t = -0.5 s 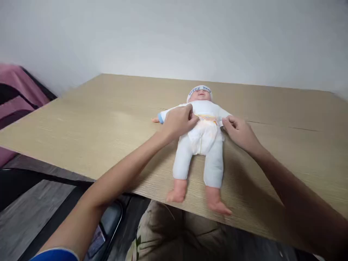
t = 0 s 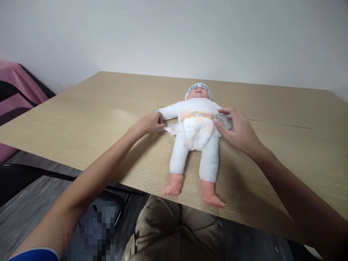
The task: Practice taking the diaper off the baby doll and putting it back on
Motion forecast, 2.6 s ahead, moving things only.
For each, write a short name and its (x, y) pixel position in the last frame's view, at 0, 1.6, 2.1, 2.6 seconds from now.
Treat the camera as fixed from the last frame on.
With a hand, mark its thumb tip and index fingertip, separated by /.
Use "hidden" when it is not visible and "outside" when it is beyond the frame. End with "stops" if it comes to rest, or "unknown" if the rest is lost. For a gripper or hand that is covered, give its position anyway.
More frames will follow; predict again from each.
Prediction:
baby doll in white outfit: (197, 123) (196, 124) (206, 128) outside
white disposable diaper: (197, 130) (198, 130) (211, 132) outside
left hand: (162, 125)/(160, 123) (176, 118)/(173, 107) (181, 120)/(177, 112) outside/(154, 230)
right hand: (215, 121)/(216, 114) (216, 110)/(218, 104) (219, 123)/(217, 119) (239, 207)/(223, 179)

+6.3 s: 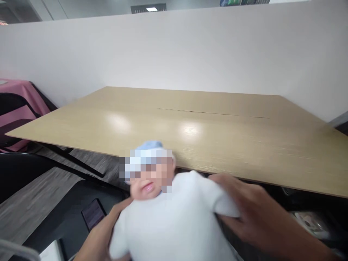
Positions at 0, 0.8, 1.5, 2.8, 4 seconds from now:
baby doll in white outfit: (177, 236) (194, 148) (191, 111) (189, 106) (189, 106)
left hand: (146, 224)/(147, 191) (169, 133)/(165, 131) (176, 106)/(168, 103) unknown
right hand: (214, 203)/(204, 190) (217, 137)/(216, 135) (205, 106)/(207, 104) (190, 211)/(189, 209) (184, 207)/(183, 203)

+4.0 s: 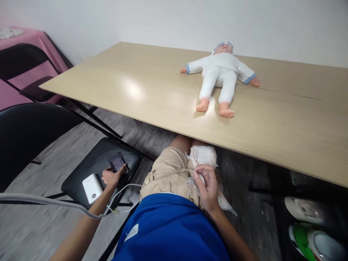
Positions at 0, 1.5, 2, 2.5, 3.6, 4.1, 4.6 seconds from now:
left hand: (124, 164)/(112, 168) (122, 171)/(112, 167) (120, 162)/(111, 166) (117, 162)/(111, 166) (114, 164)/(109, 164) unknown
right hand: (196, 172)/(195, 169) (197, 175)/(196, 173) (195, 174)/(194, 171) (193, 177)/(191, 175) (162, 216)/(177, 220) stops

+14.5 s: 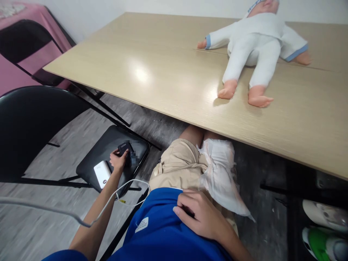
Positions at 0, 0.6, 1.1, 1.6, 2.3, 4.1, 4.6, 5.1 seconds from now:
white disposable diaper: (221, 174) (221, 174) (221, 174) (221, 174) (221, 174) (221, 174) (221, 172) (258, 158)
right hand: (175, 205)/(185, 214) (175, 205)/(186, 214) (175, 206)/(186, 214) (175, 206)/(186, 214) (174, 206)/(185, 214) (237, 180)/(237, 187) (227, 173)/(223, 175) (272, 180)/(254, 158)

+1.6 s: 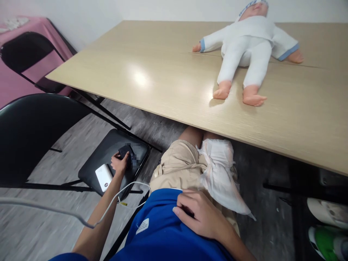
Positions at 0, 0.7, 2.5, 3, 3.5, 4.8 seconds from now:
white disposable diaper: (220, 174) (220, 174) (220, 174) (220, 171) (252, 155) (231, 130)
right hand: (174, 206)/(186, 214) (174, 206)/(185, 214) (236, 179)/(236, 186) (226, 172)/(222, 175) (265, 175)/(249, 156) (218, 124)/(223, 103)

